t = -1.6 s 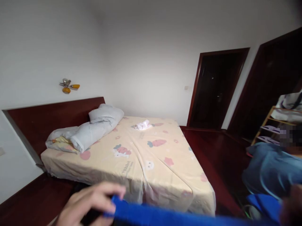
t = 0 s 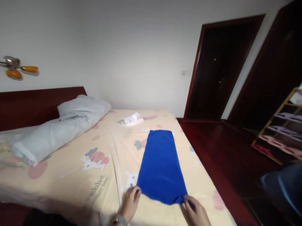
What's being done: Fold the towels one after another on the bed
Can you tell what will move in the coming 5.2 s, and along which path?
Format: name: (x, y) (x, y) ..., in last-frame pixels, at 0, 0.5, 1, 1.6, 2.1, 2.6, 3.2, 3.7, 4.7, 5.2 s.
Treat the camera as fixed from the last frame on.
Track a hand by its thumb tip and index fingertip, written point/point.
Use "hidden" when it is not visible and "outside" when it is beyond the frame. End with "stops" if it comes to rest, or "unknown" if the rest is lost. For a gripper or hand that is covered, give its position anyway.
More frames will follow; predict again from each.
blue towel: (161, 164) (164, 170) (165, 170) (165, 172) (165, 172) (165, 171) (165, 167) stops
left hand: (141, 191)/(142, 192) (141, 204)/(142, 205) (143, 192)/(143, 196) (142, 195)/(143, 198) (140, 195)/(142, 193) (148, 207)/(155, 199) (141, 194)/(143, 193) (143, 188)/(142, 192) (146, 196)/(151, 193) (141, 195)/(147, 190)
right hand: (186, 200)/(183, 200) (198, 218)/(195, 221) (194, 205)/(195, 211) (196, 208)/(197, 212) (198, 210)/(197, 209) (193, 219)/(186, 206) (195, 203)/(193, 202) (195, 202)/(195, 203) (193, 204)/(190, 201) (194, 204)/(190, 197)

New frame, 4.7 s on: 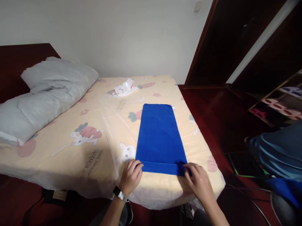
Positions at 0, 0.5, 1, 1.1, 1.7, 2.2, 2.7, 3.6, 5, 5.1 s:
blue towel: (159, 138) (160, 136) (159, 133) (159, 134) (160, 140) (160, 138) (160, 135) (160, 140) (161, 145) (161, 145)
left hand: (140, 167)/(145, 164) (135, 165)/(141, 161) (137, 155)/(137, 151) (138, 155)/(137, 151) (137, 162)/(137, 159) (139, 169)/(147, 161) (138, 157)/(138, 152) (137, 158)/(137, 163) (138, 165)/(139, 165) (141, 169)/(143, 167)
right hand: (186, 170)/(183, 166) (187, 169)/(184, 162) (184, 160)/(186, 157) (184, 160)/(186, 157) (189, 166)/(189, 164) (185, 173)/(181, 163) (186, 163)/(187, 156) (188, 160)/(190, 160) (188, 169)/(187, 166) (184, 174)/(182, 167)

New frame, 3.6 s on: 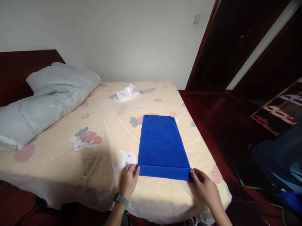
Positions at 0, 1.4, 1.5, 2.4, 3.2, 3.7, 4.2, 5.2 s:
blue towel: (162, 147) (163, 152) (163, 152) (162, 146) (163, 146) (164, 156) (163, 153) (163, 153)
left hand: (138, 166)/(137, 171) (139, 174)/(140, 173) (141, 179)/(144, 176) (141, 164)/(139, 166) (139, 160)/(136, 164) (140, 176)/(140, 174) (138, 174)/(140, 168) (139, 166)/(138, 170)
right hand: (192, 170)/(193, 170) (192, 180)/(190, 176) (187, 185)/(185, 177) (190, 169)/(189, 166) (189, 165)/(189, 172) (194, 182)/(193, 177) (192, 179)/(189, 172) (192, 169)/(192, 170)

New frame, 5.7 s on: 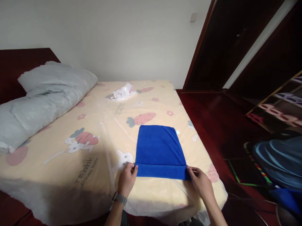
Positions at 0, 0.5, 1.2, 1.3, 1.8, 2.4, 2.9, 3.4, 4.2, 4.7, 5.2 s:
blue towel: (160, 153) (161, 158) (161, 157) (161, 155) (160, 153) (162, 159) (162, 161) (162, 163) (161, 154) (162, 165) (161, 166)
left hand: (137, 165)/(135, 169) (137, 170)/(133, 175) (136, 178)/(140, 171) (137, 172)/(139, 167) (139, 165)/(137, 159) (137, 166)/(137, 171) (137, 168)/(135, 169) (135, 184)/(142, 172) (139, 160)/(137, 165) (136, 168)/(135, 167) (133, 179)/(139, 168)
right hand: (188, 166)/(188, 170) (191, 171)/(193, 175) (189, 179)/(187, 171) (189, 174)/(188, 168) (188, 167)/(187, 163) (188, 168)/(189, 169) (189, 170)/(191, 169) (194, 189)/(186, 174) (186, 161)/(187, 161) (187, 170)/(189, 168) (191, 182)/(187, 170)

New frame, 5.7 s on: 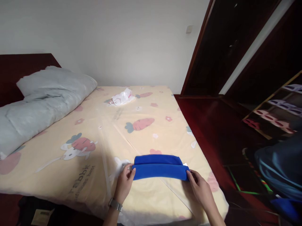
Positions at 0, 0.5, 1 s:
left hand: (135, 169)/(134, 167) (133, 184)/(138, 172) (136, 160)/(136, 162)
right hand: (188, 171)/(187, 172) (186, 188)/(181, 174) (181, 164)/(182, 161)

